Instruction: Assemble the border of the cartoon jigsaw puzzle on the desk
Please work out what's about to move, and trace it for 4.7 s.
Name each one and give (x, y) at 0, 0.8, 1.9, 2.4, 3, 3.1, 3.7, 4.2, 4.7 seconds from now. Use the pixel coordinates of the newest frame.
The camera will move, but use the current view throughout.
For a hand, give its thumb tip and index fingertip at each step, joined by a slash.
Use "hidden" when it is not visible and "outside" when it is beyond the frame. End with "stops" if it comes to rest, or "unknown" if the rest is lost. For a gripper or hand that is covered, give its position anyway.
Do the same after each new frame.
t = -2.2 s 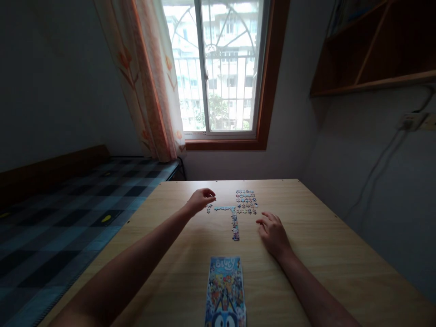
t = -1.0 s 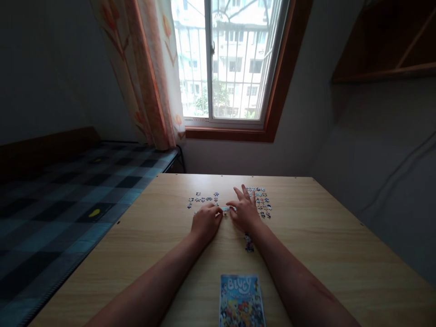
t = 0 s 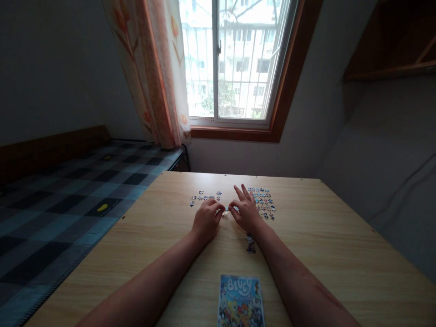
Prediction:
left hand: (223, 208)/(224, 211) (218, 208)/(221, 209) (221, 211)/(222, 208) (220, 211)/(222, 204) (217, 215)/(225, 207) (217, 215)/(225, 207) (216, 214)/(225, 207) (217, 215)/(226, 210) (212, 212)/(222, 205)
right hand: (230, 208)/(229, 211) (225, 215)/(224, 216) (230, 210)/(226, 204) (229, 211)/(227, 208) (229, 214)/(225, 210) (229, 214)/(226, 209) (232, 212)/(226, 208) (230, 212)/(226, 210) (236, 203)/(231, 201)

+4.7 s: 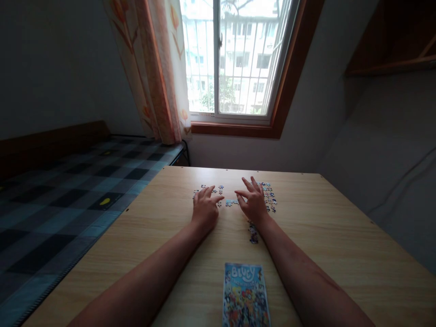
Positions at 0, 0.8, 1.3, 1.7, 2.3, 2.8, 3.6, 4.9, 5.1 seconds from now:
left hand: (215, 205)/(224, 198) (219, 206)/(226, 205) (217, 206)/(226, 206) (218, 207)/(227, 207) (182, 192)/(189, 189) (182, 191)/(188, 190) (206, 198)/(206, 195) (201, 210)/(202, 208) (200, 209)/(204, 207)

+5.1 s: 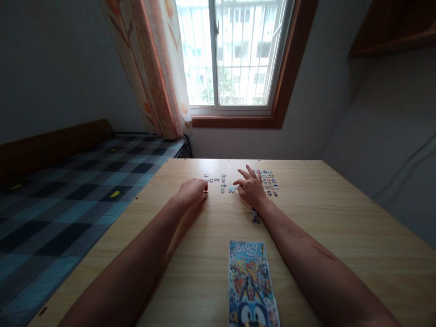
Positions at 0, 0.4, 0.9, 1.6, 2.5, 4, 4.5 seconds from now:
light blue edge puzzle piece: (206, 193) (225, 195) (231, 193) stops
left hand: (204, 196)/(207, 194) (222, 195)/(225, 195) (229, 192)/(231, 191) (231, 192)/(232, 192) (231, 195)/(231, 194) (224, 188)/(225, 187) (176, 175)/(182, 172)
right hand: (240, 186)/(233, 186) (239, 186)/(232, 186) (236, 187)/(230, 187) (235, 190)/(229, 189) (235, 191)/(228, 191) (245, 181)/(237, 176) (250, 179)/(242, 178)

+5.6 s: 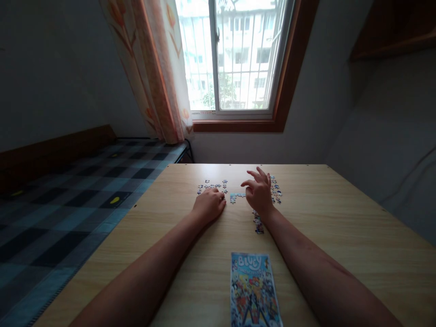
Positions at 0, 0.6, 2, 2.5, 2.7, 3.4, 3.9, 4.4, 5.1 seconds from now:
blue patterned edge puzzle piece: (223, 196) (225, 195) (230, 196) (231, 196) (231, 195) (232, 202) (233, 202) stops
left hand: (225, 201)/(224, 201) (223, 199)/(226, 195) (228, 195)/(229, 193) (227, 197)/(229, 193) (227, 198)/(230, 194) (231, 203)/(232, 204) stops
right hand: (250, 188)/(242, 188) (249, 189)/(241, 189) (235, 196)/(234, 198) (235, 195)/(234, 198) (236, 195)/(235, 198) (243, 194)/(235, 195) (242, 197)/(233, 199) (241, 198)/(233, 200) (250, 188)/(240, 189)

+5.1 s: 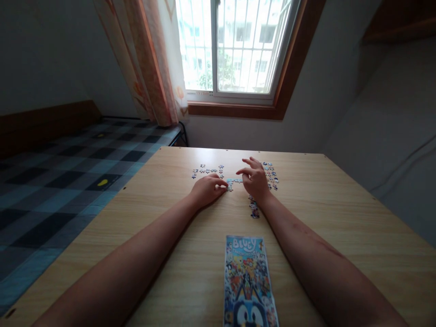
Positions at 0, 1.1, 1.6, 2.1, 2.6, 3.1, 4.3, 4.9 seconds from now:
left hand: (225, 188)/(228, 187) (227, 188)/(217, 191) (186, 162)/(180, 174) (178, 161)/(177, 172) (179, 170)/(183, 168) (181, 178)/(189, 173) (212, 184)/(218, 178) (216, 183)/(217, 185)

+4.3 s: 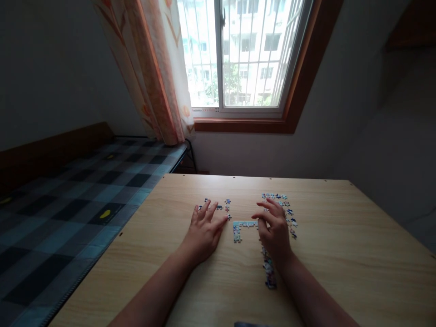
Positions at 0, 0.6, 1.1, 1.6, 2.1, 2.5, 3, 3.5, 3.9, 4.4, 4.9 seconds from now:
dark multicolored edge puzzle piece: (228, 217) (225, 227) (227, 228) (229, 229) (231, 230) (236, 234) (236, 237) (235, 236) (240, 240) (239, 246) (239, 245)
left hand: (219, 228)/(227, 218) (225, 228)/(225, 229) (221, 233)/(221, 229) (221, 237)/(223, 234) (232, 235)/(229, 228) (239, 240)/(236, 232) (240, 244)/(237, 236) (240, 245)/(235, 236) (230, 232)/(234, 229) (233, 240)/(240, 237) (233, 239)/(240, 238)
right hand: (262, 217)/(252, 219) (267, 212)/(256, 214) (270, 214)/(262, 216) (272, 221)/(263, 224) (245, 239)/(241, 240) (241, 243)/(238, 242) (240, 244)/(237, 245) (240, 243)/(235, 242) (246, 239)/(242, 240) (243, 249)/(239, 251) (243, 247)/(239, 251)

